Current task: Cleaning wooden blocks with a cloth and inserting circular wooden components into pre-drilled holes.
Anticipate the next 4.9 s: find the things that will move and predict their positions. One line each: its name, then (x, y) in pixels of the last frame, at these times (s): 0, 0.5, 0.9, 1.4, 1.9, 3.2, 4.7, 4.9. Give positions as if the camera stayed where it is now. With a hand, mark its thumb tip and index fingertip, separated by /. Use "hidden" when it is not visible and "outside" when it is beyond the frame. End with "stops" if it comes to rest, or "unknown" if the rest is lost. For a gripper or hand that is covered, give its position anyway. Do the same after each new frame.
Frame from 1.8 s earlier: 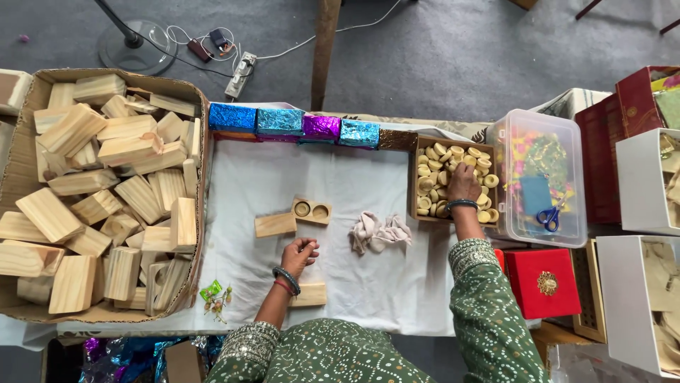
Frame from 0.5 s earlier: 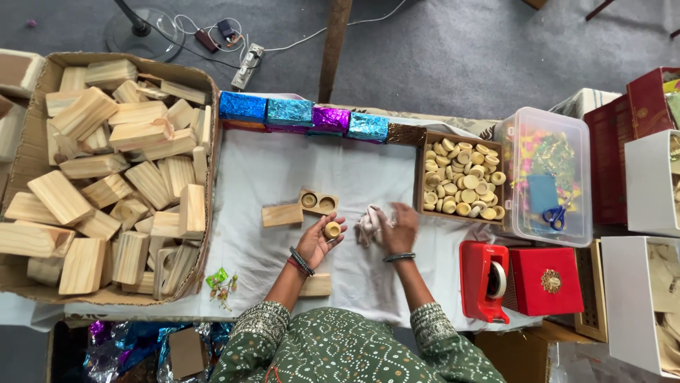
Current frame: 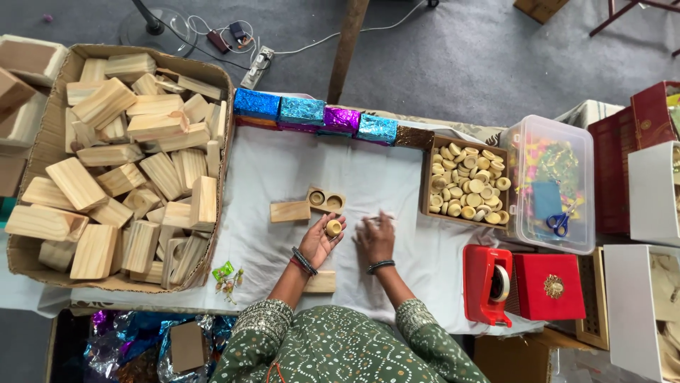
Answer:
pale pink cloth: (372, 226) (355, 220) (348, 227) (349, 225) (357, 228) (352, 230) (359, 222) (353, 226)
left hand: (323, 215)/(335, 213) (332, 220)/(341, 214) (341, 228)/(335, 208) (342, 225)/(348, 231) (345, 230)/(347, 226) (344, 223)/(348, 231) (333, 217)/(344, 219) (327, 213)/(339, 215)
right hand: (360, 231)/(365, 216) (351, 231)/(354, 213) (346, 232)/(347, 219) (350, 232)/(348, 215) (351, 231)/(352, 219) (351, 231)/(351, 217) (352, 223)/(358, 210) (349, 229)/(354, 211)

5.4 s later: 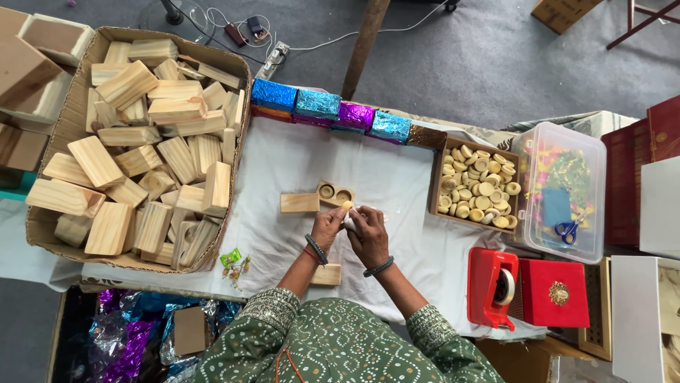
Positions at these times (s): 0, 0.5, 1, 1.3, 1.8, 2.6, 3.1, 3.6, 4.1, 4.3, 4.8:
pale pink cloth: (350, 222) (372, 212) (359, 214) (358, 213) (358, 216) (360, 215) (362, 215) (345, 221) (356, 209) (362, 214) (362, 216)
left hand: (343, 209)/(352, 207) (343, 207)/(352, 210) (350, 217)/(354, 214) (349, 215)/(356, 219) (351, 214)/(357, 222) (350, 212)/(355, 214) (336, 204)/(343, 206) (342, 207)/(346, 204) (344, 206)/(348, 204) (349, 211)/(350, 208) (349, 213)/(351, 212)
right hand: (348, 229)/(351, 211) (366, 215)/(369, 203) (358, 219)/(357, 205) (357, 220)/(356, 203) (357, 222)/(357, 206) (357, 219)/(358, 204) (357, 219)/(362, 206) (344, 227)/(346, 212) (353, 212)/(353, 199) (357, 217)/(358, 204) (358, 219)/(359, 205)

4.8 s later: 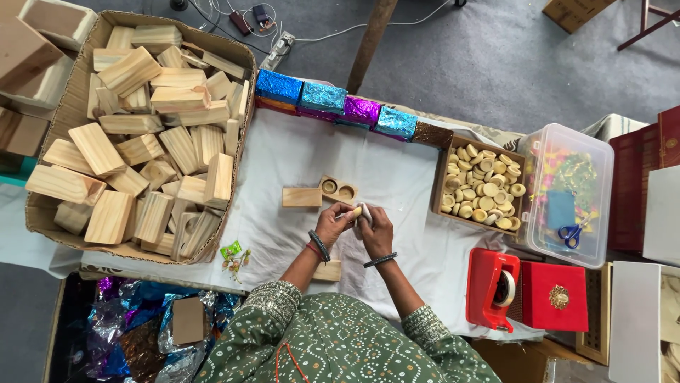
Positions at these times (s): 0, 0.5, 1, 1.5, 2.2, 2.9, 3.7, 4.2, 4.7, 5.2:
pale pink cloth: (365, 214) (365, 218) (354, 219) (353, 210) (358, 223) (351, 219) (350, 209) (360, 212) (357, 227) (374, 228)
left hand: (352, 210)/(355, 209) (339, 202)/(341, 205) (346, 209)/(347, 210) (349, 209)/(349, 210) (350, 213)/(352, 212) (346, 211)/(342, 211) (347, 208)/(344, 208) (352, 214)/(347, 209) (347, 215)/(347, 217) (346, 218)/(344, 212)
right hand: (362, 217)/(363, 202) (360, 221)/(363, 211) (349, 222)/(352, 211) (351, 219)/(350, 203) (357, 218)/(359, 212) (349, 231)/(350, 213) (352, 217)/(349, 199) (361, 215)/(360, 202) (355, 221)/(356, 215) (371, 217)/(378, 223)

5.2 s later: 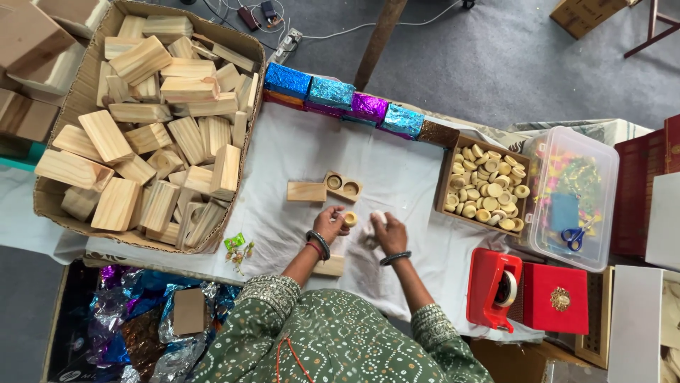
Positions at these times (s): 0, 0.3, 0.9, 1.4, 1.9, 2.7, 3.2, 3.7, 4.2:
pale pink cloth: (375, 226) (414, 200) stops
small round wooden cup: (350, 219) (345, 213) (359, 196) (355, 190) (355, 192) hidden hidden hidden hidden
plain wooden block lid: (307, 191) (307, 191) (307, 191) (307, 191) (307, 191) (342, 188) (341, 190) (340, 192) (342, 196)
left hand: (347, 215)/(346, 208) (340, 210)/(338, 202) (334, 217)/(330, 208) (312, 218)/(309, 213) (316, 207)/(305, 203) (348, 212)/(341, 179) (335, 212)/(327, 186) (332, 211)/(331, 183) (332, 212)/(333, 186)
right hand: (372, 214)/(379, 221) (368, 212)/(377, 202) (360, 196)/(365, 191) (355, 190)/(359, 186) (357, 205)/(360, 180) (356, 207)/(365, 173) (354, 207)/(355, 180) stops

